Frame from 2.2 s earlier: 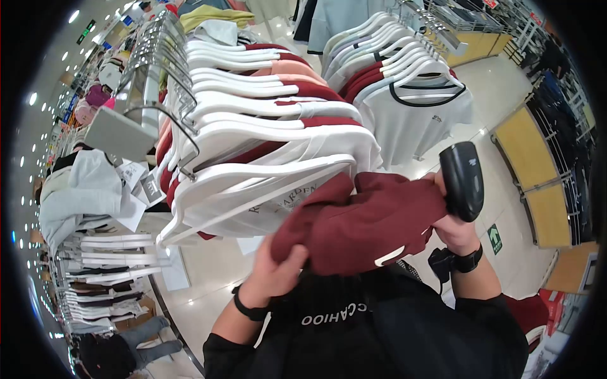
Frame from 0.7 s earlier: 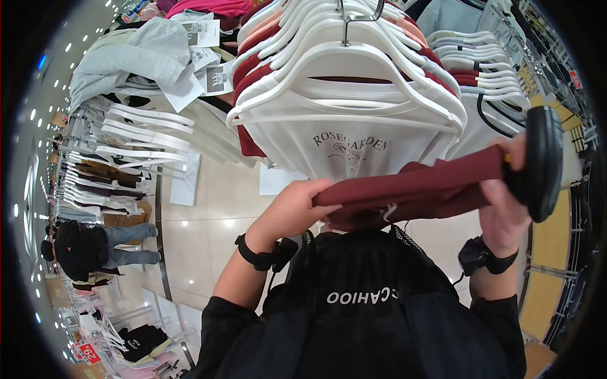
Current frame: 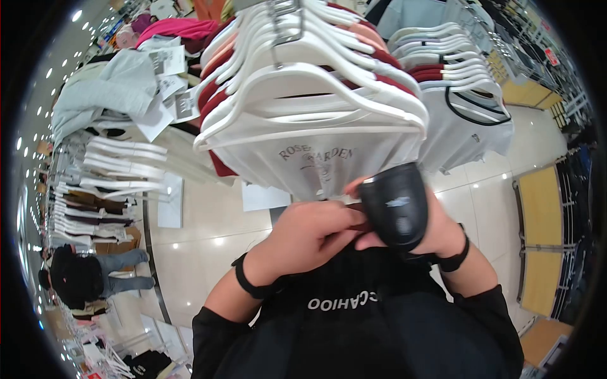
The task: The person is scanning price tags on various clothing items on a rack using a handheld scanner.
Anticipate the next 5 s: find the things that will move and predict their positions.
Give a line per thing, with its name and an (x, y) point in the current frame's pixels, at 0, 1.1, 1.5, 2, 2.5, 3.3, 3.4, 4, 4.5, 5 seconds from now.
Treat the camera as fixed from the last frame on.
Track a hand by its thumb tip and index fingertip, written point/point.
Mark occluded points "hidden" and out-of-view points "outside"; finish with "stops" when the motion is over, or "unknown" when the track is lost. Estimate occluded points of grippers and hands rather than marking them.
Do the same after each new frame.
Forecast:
black handheld barcode scanner: (395, 207) (478, 162) (434, 149) (523, 168) (466, 180) (383, 187) (359, 195) (412, 173) (405, 176) (411, 177)
maroon T-shirt with white lettering: (357, 218) (304, 215) (278, 221) (262, 214) (276, 203) (335, 232) (329, 231) (349, 211) (343, 197) (325, 211)
white hanger: (289, 80) (292, 85) (280, 77) (408, 133) (338, 200) (348, 267) (348, 267) (307, 208) (328, 201) (311, 198)
left hand: (357, 233)/(358, 224) (274, 228)/(274, 218) (257, 229)/(263, 211) (224, 203)/(249, 191) (284, 246)/(282, 193) (310, 266)/(321, 244) (307, 265)/(317, 243) (278, 218)/(281, 202) (303, 211)/(302, 194) (282, 210)/(283, 193)
right hand: (363, 244)/(358, 193) (434, 178)/(436, 133) (404, 175)/(405, 135) (493, 187)/(496, 176) (439, 199)/(436, 193) (375, 225)/(367, 185) (358, 221)/(354, 188) (413, 201)/(406, 184) (399, 199)/(396, 162) (403, 195)/(396, 169)

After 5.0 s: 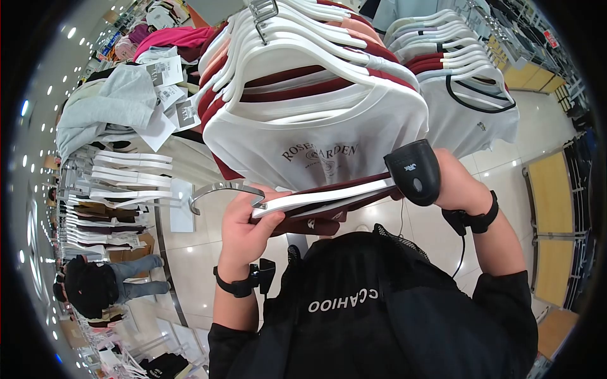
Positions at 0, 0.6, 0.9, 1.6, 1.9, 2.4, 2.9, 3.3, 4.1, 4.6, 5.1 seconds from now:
black handheld barcode scanner: (414, 171) (415, 169) (443, 143) (401, 87) (448, 98) (436, 188) (365, 225) (296, 241) (263, 213) (99, 164) (48, 159)
maroon T-shirt with white lettering: (327, 210) (325, 211) (333, 196) (320, 172) (322, 165) stops
white hanger: (308, 200) (308, 176) (306, 147) (267, 69) (277, 67) (273, 77) stops
light grey T-shirt: (109, 102) (109, 102) (109, 102) (109, 102) (109, 102) (109, 102) (109, 102) (109, 102) (109, 102) (109, 102) (101, 115)
left hand: (285, 211)/(284, 194) (275, 213)/(267, 189) (264, 194)/(259, 182) (232, 147)/(227, 136) (225, 163)/(225, 157) (272, 270)/(271, 270) (254, 273)/(255, 271) (240, 304)/(244, 307) (211, 249)/(215, 250) (116, 204)/(117, 199) (131, 211)/(127, 204)
right hand: (407, 190)/(398, 164) (409, 193)/(396, 154) (436, 165)/(425, 133) (403, 114)/(389, 76) (423, 123)/(430, 105) (423, 200)/(431, 190) (363, 240)/(367, 226) (298, 255)/(300, 240) (261, 231)/(266, 213) (116, 189)/(115, 169) (57, 169)/(50, 155)

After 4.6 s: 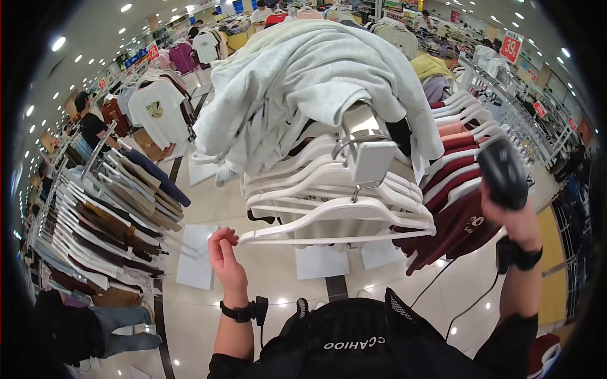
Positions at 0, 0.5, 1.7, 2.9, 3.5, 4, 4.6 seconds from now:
black handheld barcode scanner: (503, 172) (267, 29) hidden (471, 272) (452, 269) (514, 266) (525, 266)
light grey T-shirt: (313, 76) (287, 90) (501, 109) (405, 288) (396, 286) (402, 304) (393, 283)
left hand: (223, 237)/(228, 228) (246, 255)/(241, 242) (267, 268)/(265, 262) (402, 293)/(414, 252) (389, 299)/(403, 257) (348, 286)/(352, 245) (321, 255)/(320, 237)
right hand: (482, 203)/(484, 184) (295, 77)/(274, 35) unknown

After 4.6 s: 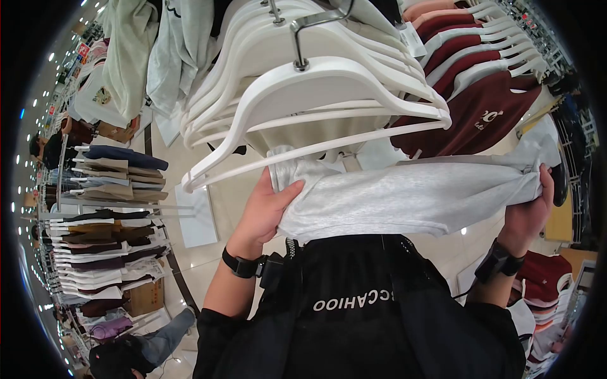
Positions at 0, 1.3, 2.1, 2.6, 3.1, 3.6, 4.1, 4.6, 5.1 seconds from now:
black handheld barcode scanner: (559, 185) (453, 194) (407, 213) (423, 207) (418, 203) (515, 168) (428, 152) (510, 174) (492, 190)
light grey T-shirt: (403, 197) (336, 199) (349, 228) (340, 228) (328, 220) (294, 234) (285, 237) (277, 205) (271, 210)
white hanger: (308, 78) (308, 78) (308, 78) (308, 78) (308, 78) (346, 89) (324, 98) (425, 154) (409, 182)
left hand: (301, 180)/(296, 156) (299, 191)/(310, 167) (336, 242)/(334, 221) (303, 211)/(308, 207) (290, 206)/(295, 208) (281, 227)/(286, 228) (271, 220)/(277, 220) (250, 205)/(259, 202) (255, 210)/(263, 206)
right hand: (543, 170)/(542, 159) (418, 209)/(418, 200) (384, 251)/(377, 233) (397, 237)/(392, 218) (397, 220)/(392, 207) (467, 180)/(459, 146) (410, 184)/(401, 152) (482, 206)/(479, 192) (469, 208)/(464, 176)

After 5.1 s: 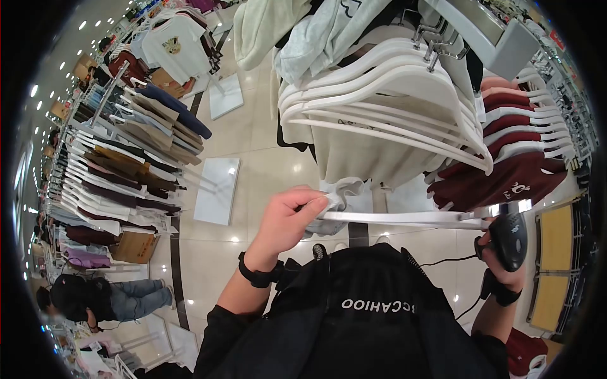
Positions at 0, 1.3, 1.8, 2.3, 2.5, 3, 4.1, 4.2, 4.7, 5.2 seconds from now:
black handheld barcode scanner: (508, 241) (443, 204) (393, 220) (463, 210) (459, 207) (428, 205) (443, 223) (461, 221) (502, 209) (480, 226)
light grey T-shirt: (334, 204) (362, 236) (365, 245) (391, 234) (400, 234) (386, 225) (374, 228) (383, 228) (393, 219) (405, 217)
white hanger: (446, 220) (378, 253) (387, 274) (377, 226) (395, 231) (392, 228) (382, 200) (400, 193) (427, 177) (439, 202)
left hand: (321, 198)/(327, 198) (360, 259)/(366, 238) (365, 278)/(374, 253) (349, 232)/(348, 215) (370, 238)/(381, 223) (372, 234)/(373, 221) (352, 227)/(349, 185) (332, 214)/(330, 180) (333, 193)/(332, 185) (361, 201)/(364, 189)
right hand: (488, 251)/(490, 224) (436, 225)/(430, 212) (389, 246)/(390, 222) (449, 234)/(453, 221) (447, 232)/(449, 216) (416, 231)/(421, 211) (435, 235)/(434, 206) (447, 233)/(447, 203) (476, 223)/(484, 203) (469, 230)/(471, 210)

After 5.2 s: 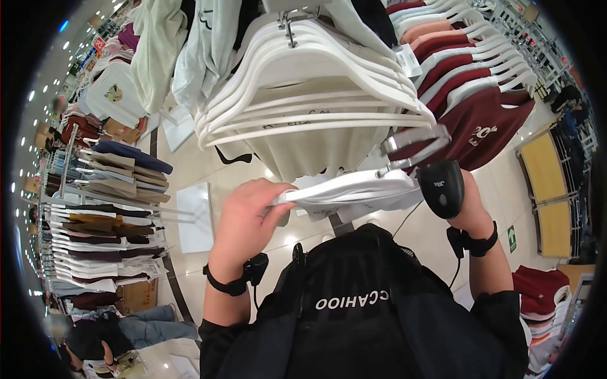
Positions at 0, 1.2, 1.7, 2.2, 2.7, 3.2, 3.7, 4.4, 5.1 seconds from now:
black handheld barcode scanner: (441, 188) (524, 163) (485, 88) (388, 33) (391, 46) outside hidden hidden hidden
light grey T-shirt: (356, 201) (466, 180) (453, 131) (360, 94) (369, 90) (302, 175) stops
white hanger: (370, 180) (490, 150) (417, 74) (312, 38) (258, 64) (278, 49) stops
bunch of white hangers: (305, 74) (324, 119) (332, 141) (334, 137) (329, 130) (317, 124) stops
pale cream-green T-shirt: (158, 47) (158, 47) (158, 47) (158, 47) (158, 47) (158, 47) (154, 13) hidden (528, 176)
left hand: (293, 201)/(292, 189) (254, 86)/(246, 65) (268, 121)/(250, 93) (287, 129)/(264, 90) (285, 143)/(257, 102) (256, 176)/(212, 142) (252, 223)/(216, 203) (263, 227)/(241, 208) (433, 238)/(454, 190)
right hand: (430, 195)/(426, 173) (516, 172)/(518, 160) (481, 105)/(477, 85) (394, 57)/(384, 38) (391, 68)/(385, 49) outside outside unknown

